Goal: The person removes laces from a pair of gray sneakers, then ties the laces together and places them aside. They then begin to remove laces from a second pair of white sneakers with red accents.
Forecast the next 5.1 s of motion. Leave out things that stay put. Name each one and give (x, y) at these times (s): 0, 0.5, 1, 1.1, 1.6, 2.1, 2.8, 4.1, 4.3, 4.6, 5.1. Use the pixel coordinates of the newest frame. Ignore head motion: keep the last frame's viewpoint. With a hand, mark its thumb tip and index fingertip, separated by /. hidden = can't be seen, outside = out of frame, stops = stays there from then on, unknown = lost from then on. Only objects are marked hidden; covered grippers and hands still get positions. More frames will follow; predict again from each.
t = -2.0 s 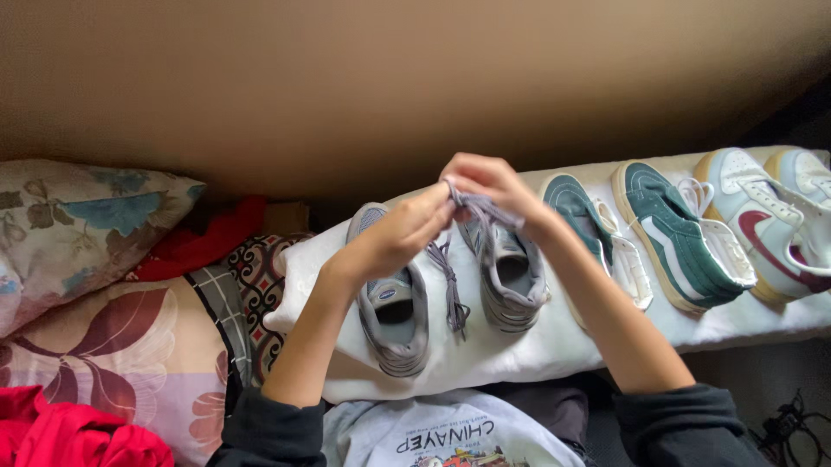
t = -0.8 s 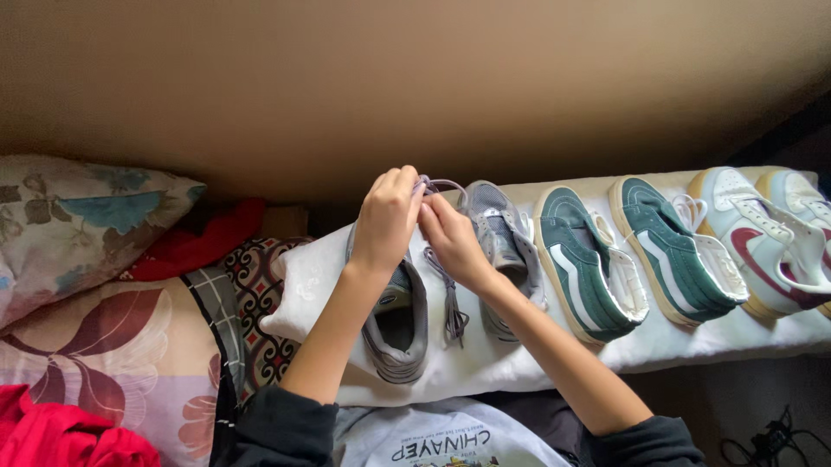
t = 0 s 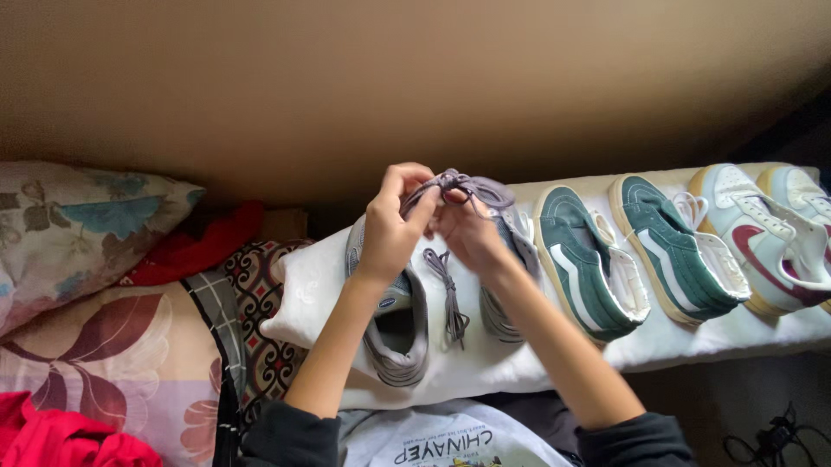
gray shoelace: (451, 183) (438, 185) (445, 202) (443, 204) (410, 201) (407, 196) (412, 197) (432, 197) (433, 198) (436, 191) (435, 188)
left hand: (436, 191)/(433, 175) (416, 190)/(419, 179) (421, 210)/(432, 194) (422, 216)/(438, 195) (395, 212)/(394, 166) (406, 210)/(417, 205) (403, 201)/(422, 199) (418, 195)/(439, 191) (421, 198)/(441, 191) (436, 199)/(449, 195) (427, 193)/(444, 193)
right hand: (449, 187)/(429, 190) (440, 193)/(428, 197) (430, 211)/(421, 211) (427, 214)/(417, 216) (413, 217)/(412, 228) (415, 210)/(419, 226) (421, 202)/(428, 196) (445, 212)/(449, 208) (444, 211)/(452, 215) (449, 202)/(452, 203) (451, 198)/(450, 194)

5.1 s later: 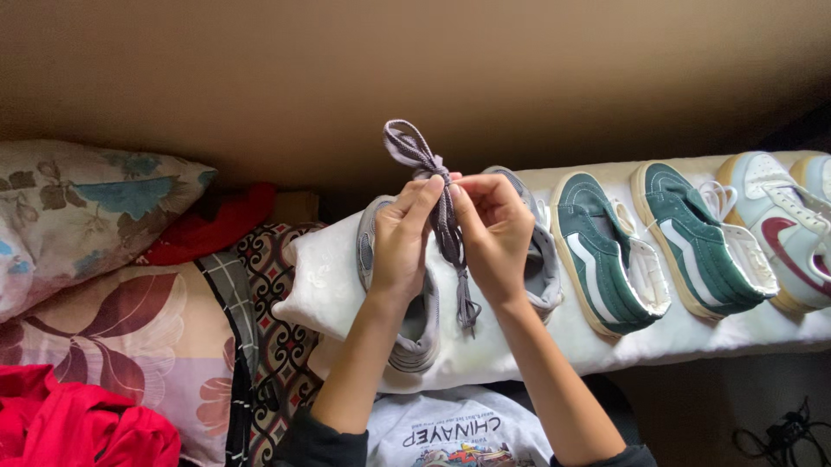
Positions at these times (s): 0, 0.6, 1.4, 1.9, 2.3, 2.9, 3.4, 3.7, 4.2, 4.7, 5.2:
gray shoelace: (439, 179) (419, 189) (434, 196) (427, 190) (430, 191) (432, 190) (431, 155) (425, 153) (419, 185) (310, 256) (346, 280)
left hand: (430, 185)/(449, 184) (412, 195)/(428, 187) (439, 209)/(440, 230) (419, 175)/(429, 216) (432, 179)/(440, 200) (431, 192)/(440, 214) (443, 151)/(454, 152) (428, 109)/(428, 131) (420, 96)/(419, 133) (290, 155)/(292, 196) (319, 213)/(335, 210)
right hand: (455, 190)/(455, 186) (435, 201)/(439, 188) (446, 160)/(444, 168) (459, 146)/(456, 161) (442, 167)/(449, 179) (447, 158)/(449, 169) (431, 195)/(433, 199) (422, 190)/(416, 198) (421, 199)/(412, 227) (321, 286)/(305, 300) (341, 333)/(366, 295)

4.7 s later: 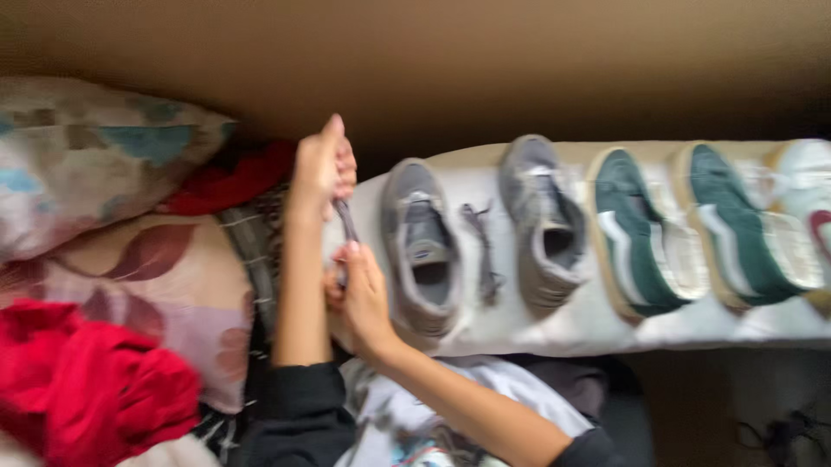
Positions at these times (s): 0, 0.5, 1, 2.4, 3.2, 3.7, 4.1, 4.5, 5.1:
gray shoelace: (345, 221) (376, 250) (362, 228) (371, 252) (380, 264) stops
gray shoelace: (484, 253) (484, 253) (484, 253) (484, 253) (489, 232) (496, 226) (528, 237) stops
gray sneaker: (421, 249) (421, 249) (431, 248) (433, 222) stops
cream shoelace: (585, 197) (585, 197) (585, 197) (585, 197) (585, 197) (585, 197) (585, 197) (585, 197) (588, 226)
left hand: (334, 118)/(333, 159) (355, 181)/(370, 179) (396, 218)/(395, 196) (373, 206)/(352, 194) (467, 205)/(477, 210) (459, 185)/(479, 183) (539, 145)/(531, 131) (536, 156)/(542, 140) (570, 185)/(590, 196)
right hand: (355, 251)/(338, 263) (370, 299)/(395, 266) (457, 260)/(474, 219) (452, 272)/(447, 266) (478, 276)/(484, 239) (485, 296)/(487, 260) (521, 272)/(558, 252) (544, 285)/(573, 264) (570, 289)/(577, 268)

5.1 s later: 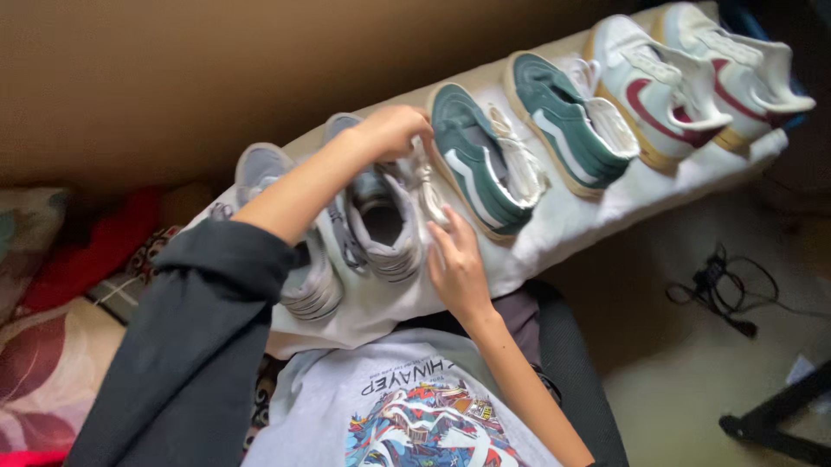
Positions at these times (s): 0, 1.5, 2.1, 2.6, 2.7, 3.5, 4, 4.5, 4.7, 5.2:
cream shoelace: (427, 185) hidden hidden (508, 149) stops
white shoelace: hidden (625, 153) (625, 153) (625, 153) (625, 153) (625, 153) (592, 130) (666, 59) (695, 61) (717, 75)
left hand: (411, 147)/(433, 151) (539, 70)/(539, 75) (610, 64)/(596, 65) (620, 65)/(598, 72) (636, 70)/(616, 74) (630, 136)/(624, 136) (601, 168)/(594, 166) (638, 75)/(638, 71) (684, 78)/(678, 72) (711, 101)/(695, 86)
right hand: (437, 251)/(434, 230) (709, 226)/(712, 219) (754, 169)/(761, 160) (736, 135)/(739, 131) (722, 138)/(723, 135) (682, 161)/(699, 150) (692, 159)/(707, 151) (716, 146)/(709, 149) (735, 119)/(721, 122) (711, 105)/(704, 95)

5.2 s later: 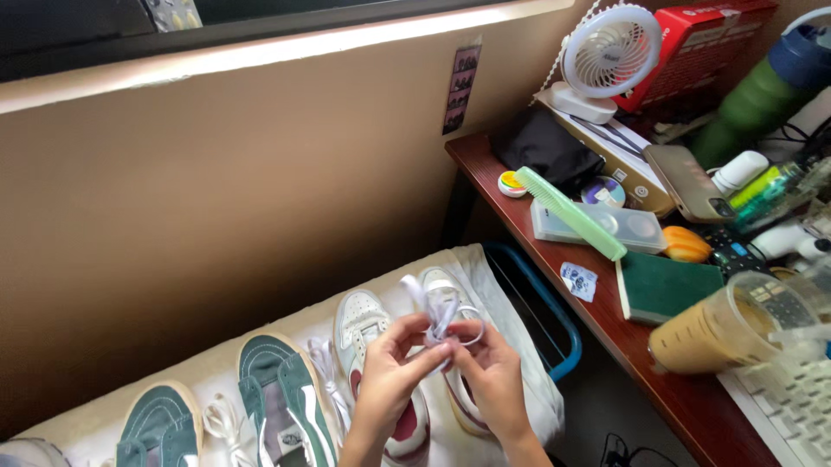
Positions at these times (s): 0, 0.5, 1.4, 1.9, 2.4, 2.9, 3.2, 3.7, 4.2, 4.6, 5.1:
white shoelace: (439, 320) (425, 313) (410, 322) (415, 293) (402, 324) stops
left hand: (439, 350)/(433, 323) (415, 313)/(411, 322) (381, 322)/(363, 324) (395, 252)/(396, 249) (420, 301)/(417, 281) (425, 377)/(422, 348) (428, 389)/(425, 361) (336, 355)/(331, 334) (320, 363)/(315, 348) (321, 373)/(314, 361) (326, 368)/(320, 358)
right hand: (453, 344)/(451, 327) (451, 304)/(450, 306) (483, 279)/(484, 270) (471, 338)/(463, 330) (463, 342)/(460, 310) (664, 406)/(627, 250) (720, 406)/(669, 226) (680, 349)/(624, 125) (732, 400)/(667, 110) (708, 434)/(642, 149) (480, 394)/(494, 315)

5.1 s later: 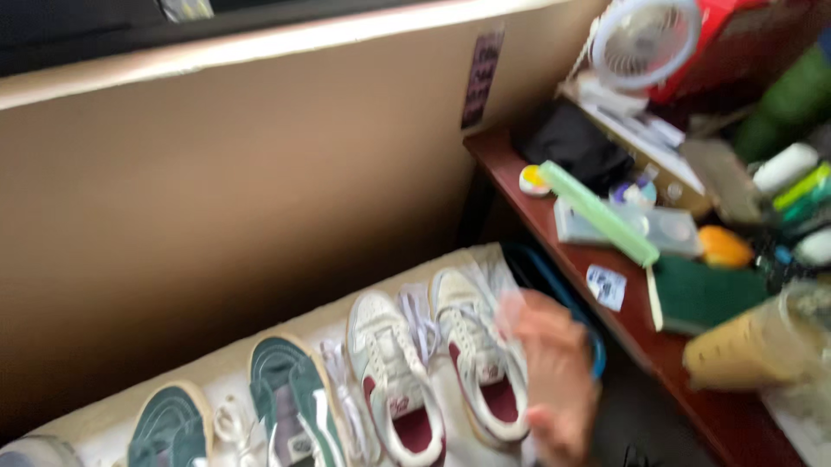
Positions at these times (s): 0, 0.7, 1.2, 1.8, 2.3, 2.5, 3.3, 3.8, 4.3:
white shoelace: (418, 320) (418, 320) (417, 289) (422, 306) (422, 306) (438, 295) (419, 320) (430, 330) (434, 322)
left hand: (340, 367)/(334, 357) (411, 335)/(408, 332) (436, 329)/(428, 317) (475, 351)/(466, 329) (456, 358)/(446, 302) (436, 329)/(428, 299) (400, 289)/(391, 297) (476, 300)/(464, 307) (456, 283)/(452, 294)
right hand: (508, 404)/(522, 318) (484, 396)/(479, 386) (489, 383)/(484, 374) (473, 357)/(469, 333) (478, 338)/(476, 324) (477, 337)/(472, 327) (479, 326)/(481, 332) (473, 317)/(469, 317) (464, 289)/(463, 298)

